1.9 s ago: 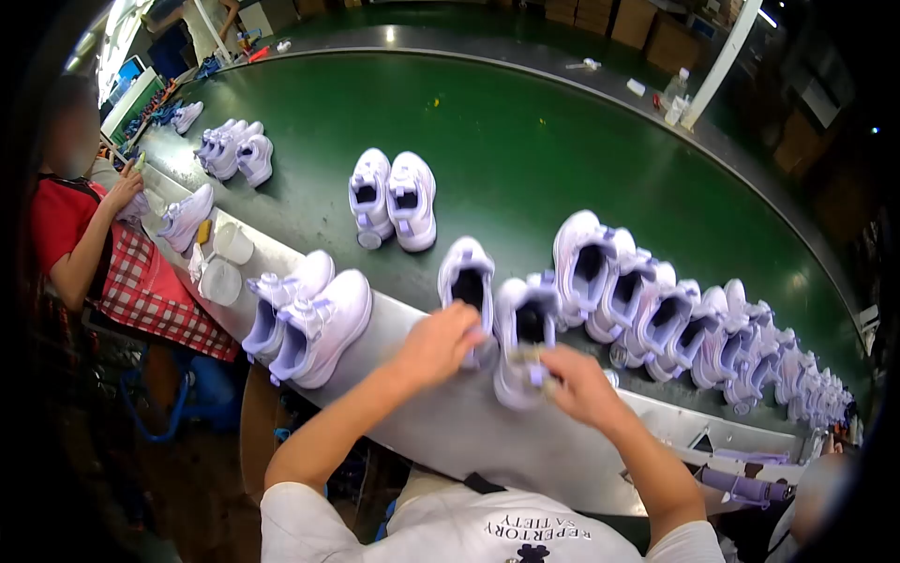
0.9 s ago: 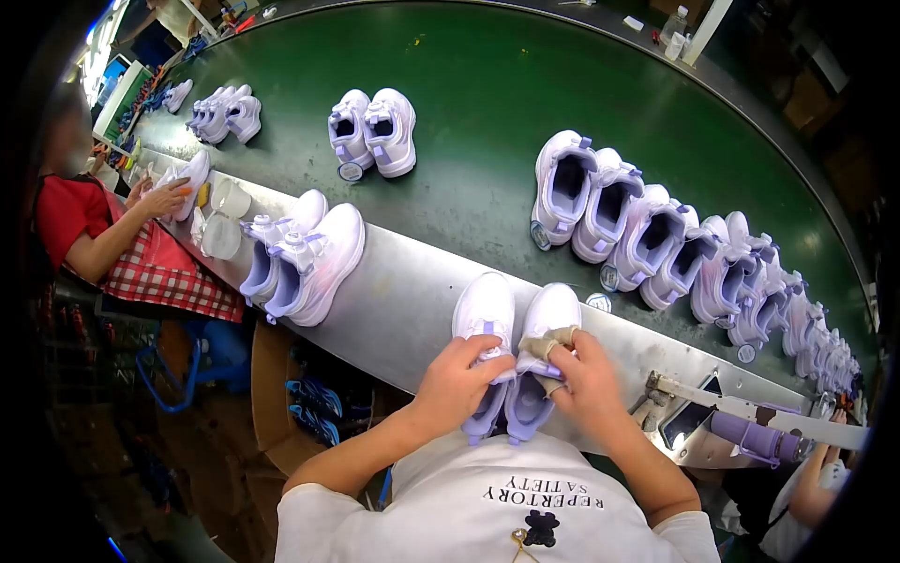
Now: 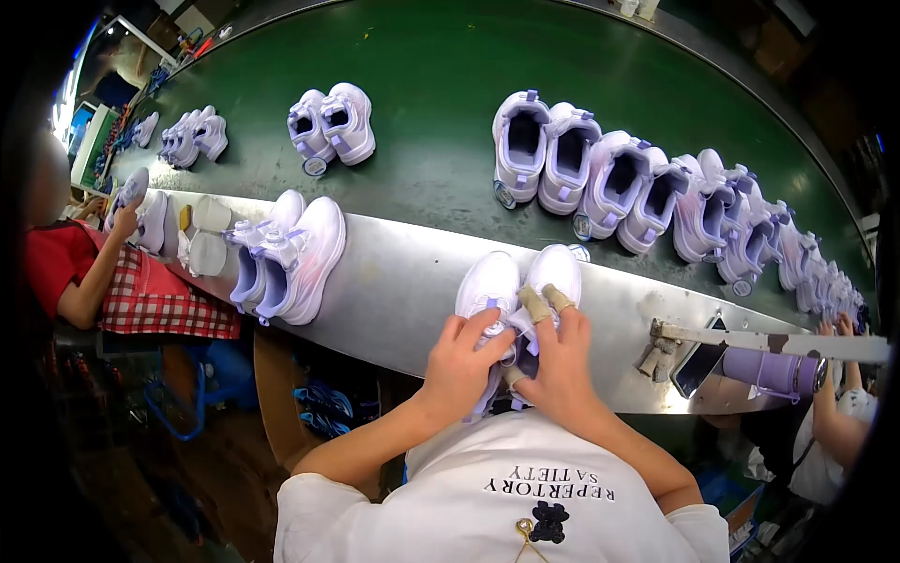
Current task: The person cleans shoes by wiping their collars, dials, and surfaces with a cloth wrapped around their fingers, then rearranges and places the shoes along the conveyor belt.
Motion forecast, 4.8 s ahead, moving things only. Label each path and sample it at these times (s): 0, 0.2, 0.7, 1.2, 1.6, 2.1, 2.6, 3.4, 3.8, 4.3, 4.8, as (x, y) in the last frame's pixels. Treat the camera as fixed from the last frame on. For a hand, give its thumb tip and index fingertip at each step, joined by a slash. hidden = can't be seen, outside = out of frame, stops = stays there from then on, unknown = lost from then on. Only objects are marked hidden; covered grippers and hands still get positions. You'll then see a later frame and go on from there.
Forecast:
white and lavender sneaker: (487, 317) (489, 317) (463, 316) (462, 310) (469, 312) (496, 330) (503, 335) (521, 339) (530, 343) stops
white and lavender sneaker: (548, 312) (553, 314) (541, 303) (562, 310) (578, 321) (578, 337) (588, 339) (595, 333) (598, 349) (607, 346) (620, 346)
left hand: (489, 353)/(511, 333) (489, 355)/(515, 339) (496, 382)/(506, 361) (536, 378)/(523, 351) (538, 380)/(526, 361) (534, 371)/(537, 356) (544, 374)/(545, 345) (517, 393)/(501, 391) (533, 369)/(525, 349) (549, 383)/(553, 360) (558, 387)/(572, 354)
right hand: (513, 368)/(528, 295) (514, 371)/(526, 302) (527, 365)/(518, 322) (537, 360)/(525, 332) (540, 377)/(538, 354) (581, 368)/(572, 343) (597, 370)/(593, 344) (536, 385)/(520, 367) (599, 333)/(582, 308) (632, 348)/(624, 336) (641, 376)/(633, 353)

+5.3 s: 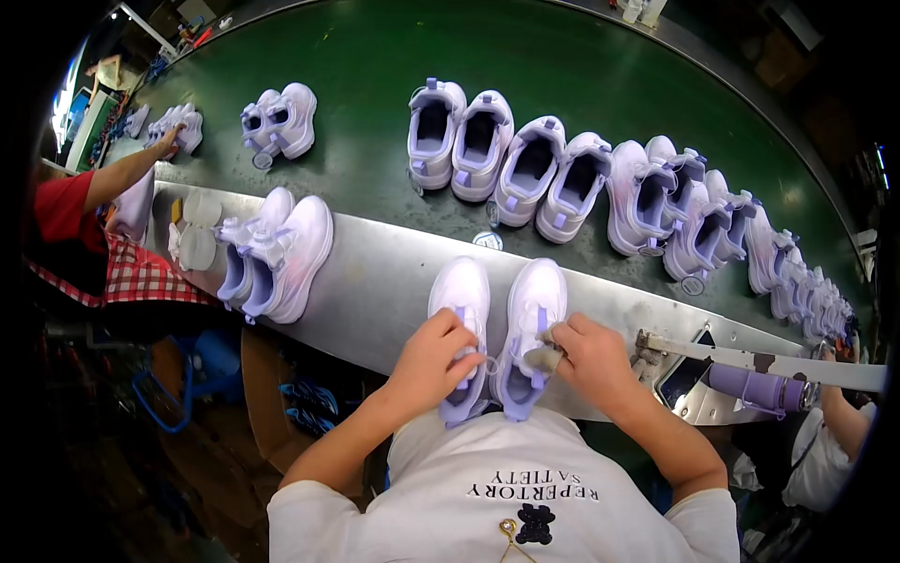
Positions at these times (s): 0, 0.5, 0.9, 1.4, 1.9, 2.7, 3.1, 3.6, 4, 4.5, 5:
white and lavender sneaker: (458, 331) (477, 337) (477, 337) (477, 337) (477, 337) (477, 337) (477, 337) (477, 337) (477, 337) (477, 337) (527, 346)
white and lavender sneaker: (530, 336) (545, 330) (553, 330) (561, 335) (569, 334) (598, 346) (603, 346) (610, 354) (612, 353) (618, 353) (635, 375)
left hand: (476, 362)/(477, 337) (548, 378)/(559, 379) (551, 380)/(563, 382) (560, 383)/(569, 381) (565, 381)/(574, 381) (593, 371)/(589, 346) (594, 368)/(585, 344) (587, 415)/(587, 401) (594, 414)/(598, 387) (604, 412)/(610, 388) (585, 387)/(584, 363)
right hand: (543, 361)/(541, 335) (562, 362)/(535, 328) (559, 369)/(533, 323) (585, 366)/(561, 335) (576, 371)/(563, 346) (580, 384)/(591, 342) (584, 383)/(594, 341) (606, 387)/(603, 350) (608, 382)/(603, 347) (616, 386)/(610, 356) (610, 352)/(603, 315)

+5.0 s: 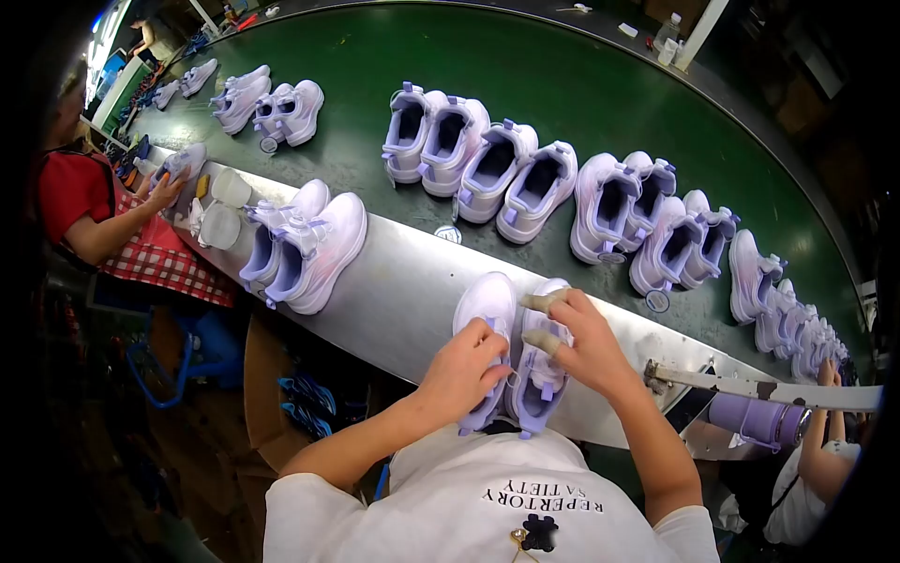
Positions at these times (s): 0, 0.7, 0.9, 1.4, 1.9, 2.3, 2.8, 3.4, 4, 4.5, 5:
white and lavender sneaker: (484, 345) (493, 358) (496, 358) (504, 360) (511, 361) (514, 362) (520, 363) (528, 364) (537, 369) (543, 373) (551, 374)
white and lavender sneaker: (543, 358) (582, 370) stops
left hand: (509, 375)/(509, 350) (506, 383)/(516, 348) (511, 384)/(513, 351) (520, 379)/(524, 347) (535, 386)/(519, 356) (502, 389)/(502, 374) (512, 404)/(529, 406) (528, 415)/(540, 418) (530, 428)/(541, 422) (570, 400)/(568, 387) (576, 403)/(572, 382)
right hand: (535, 341)/(530, 302) (496, 312)/(492, 277) (500, 314)/(496, 280) (509, 316)/(502, 284) (518, 321)/(508, 288) (538, 329)/(527, 305) (542, 371)/(522, 351) (557, 398)/(538, 376) (595, 366)/(585, 347) (577, 361)/(561, 343) (581, 414)/(577, 369)

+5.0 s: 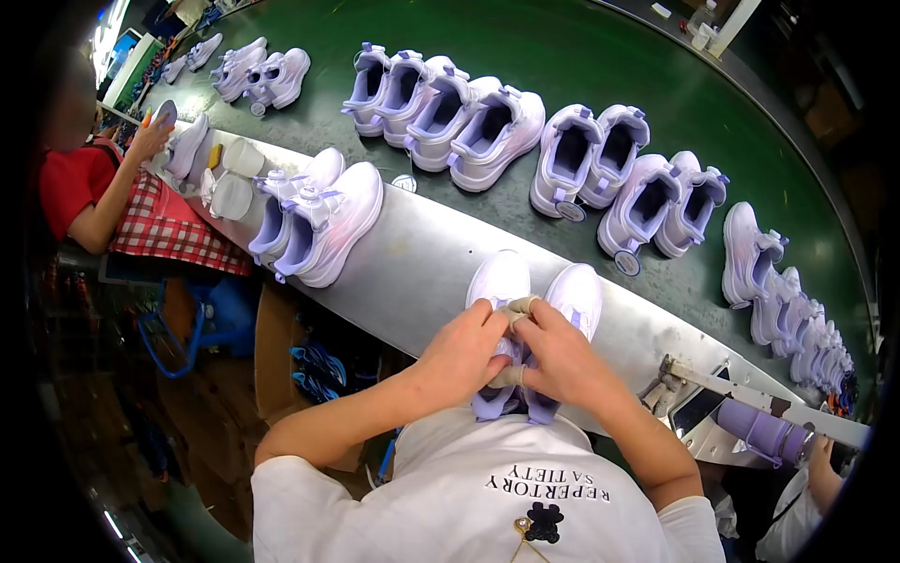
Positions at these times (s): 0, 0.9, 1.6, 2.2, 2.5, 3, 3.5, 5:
white and lavender sneaker: (496, 331) (508, 342) (524, 346) (542, 333) (518, 275) (463, 123) stops
white and lavender sneaker: (564, 338) (564, 338) (584, 355) (577, 370) (573, 302) (521, 128) stops
pair of white and lavender sneakers: (391, 96) (391, 96) (391, 96) (391, 96) (391, 96) (386, 84) (379, 72) (426, 298)
white and lavender sneaker: (447, 121) (447, 121) (447, 121) (466, 145) (588, 153) (618, 154) (611, 170) (556, 366)
white and lavender sneaker: (496, 138) (496, 138) (496, 138) (518, 146) (630, 173) (653, 171) (648, 185) (610, 376)
left hand: (506, 360)/(502, 335) (484, 390)/(489, 386) (539, 442)/(569, 397) (556, 424)/(576, 402) (546, 355)/(556, 322) (401, 75)/(401, 64) (370, 79)/(360, 84) (569, 407)/(594, 380)
right hand: (511, 374)/(508, 322) (523, 375)/(506, 340) (523, 269)/(522, 215) (477, 201)/(489, 180) (633, 212)/(631, 187) (644, 213)/(650, 188) (636, 223)/(642, 202) (636, 396)/(623, 358)

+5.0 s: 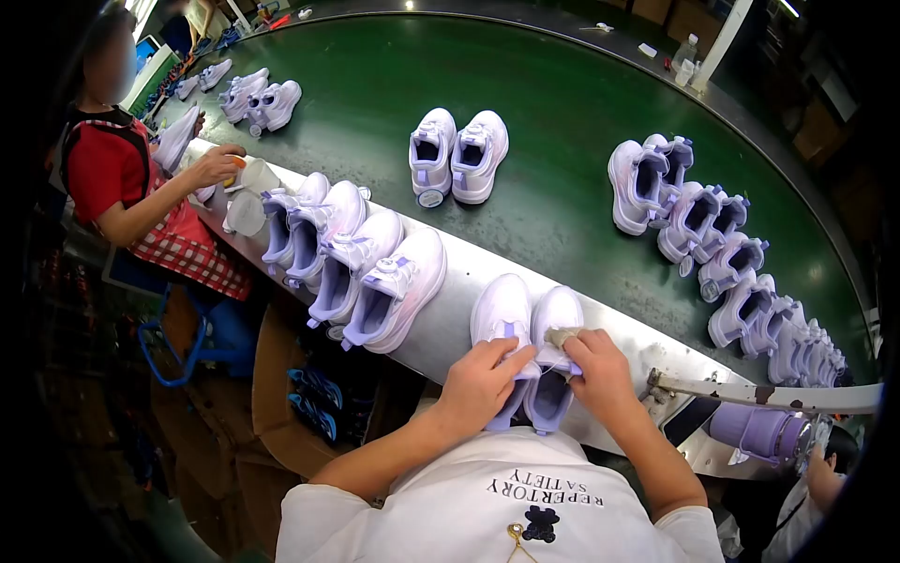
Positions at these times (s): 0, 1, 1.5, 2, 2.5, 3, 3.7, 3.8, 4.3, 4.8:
white and lavender sneaker: (499, 342) (513, 346) (522, 346) (531, 358) (540, 357) (552, 363) (557, 368) (557, 368) (570, 368) (576, 372)
white and lavender sneaker: (553, 356) (570, 356) (576, 357) (584, 367) (593, 365) (603, 371) (613, 368) (613, 368) (620, 377) (628, 380)
left hand: (511, 377)/(529, 352) (532, 393)/(549, 373) (538, 405)/(546, 367) (548, 386)/(553, 366) (556, 381)/(555, 357) (543, 394)/(550, 361) (532, 402)/(532, 377) (532, 403)/(531, 378) (587, 394)/(593, 371) (585, 405)/(598, 385)
right hand: (575, 372)/(556, 335) (575, 383)/(558, 354) (573, 398)/(566, 359) (597, 386)/(581, 361) (617, 388)/(600, 360) (592, 379)/(580, 353) (562, 405)/(556, 395) (556, 404)/(549, 393) (622, 408)/(616, 382) (626, 407)/(630, 387)

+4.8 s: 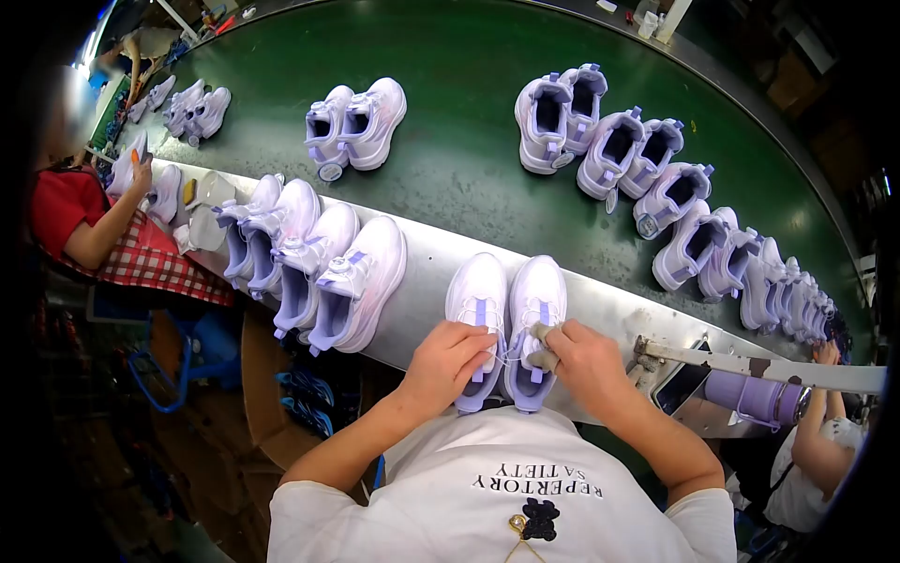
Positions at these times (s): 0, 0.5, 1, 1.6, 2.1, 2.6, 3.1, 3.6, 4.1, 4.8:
white and lavender sneaker: (477, 327) (480, 326) (486, 330) (497, 329) (508, 336) stops
white and lavender sneaker: (534, 331) (544, 335) (555, 341) (568, 343) (575, 336) (580, 338) (587, 340) (594, 342) (609, 351) (619, 356)
left hand: (485, 361)/(493, 337) (493, 374)/(513, 345) (515, 359)/(512, 342) (536, 373)/(549, 347) (571, 384)/(579, 377) (577, 387)/(583, 375) (583, 388)/(589, 378) (588, 391)/(594, 380) (616, 383)/(618, 357) (606, 400)/(615, 372)
right hand: (537, 364)/(538, 339) (555, 375)/(542, 333) (569, 364)/(560, 342) (574, 376)/(570, 344) (578, 371)/(570, 345) (590, 378)/(579, 350) (595, 380)/(590, 353) (595, 380)/(593, 355) (605, 392)/(610, 339) (625, 392)/(624, 350)

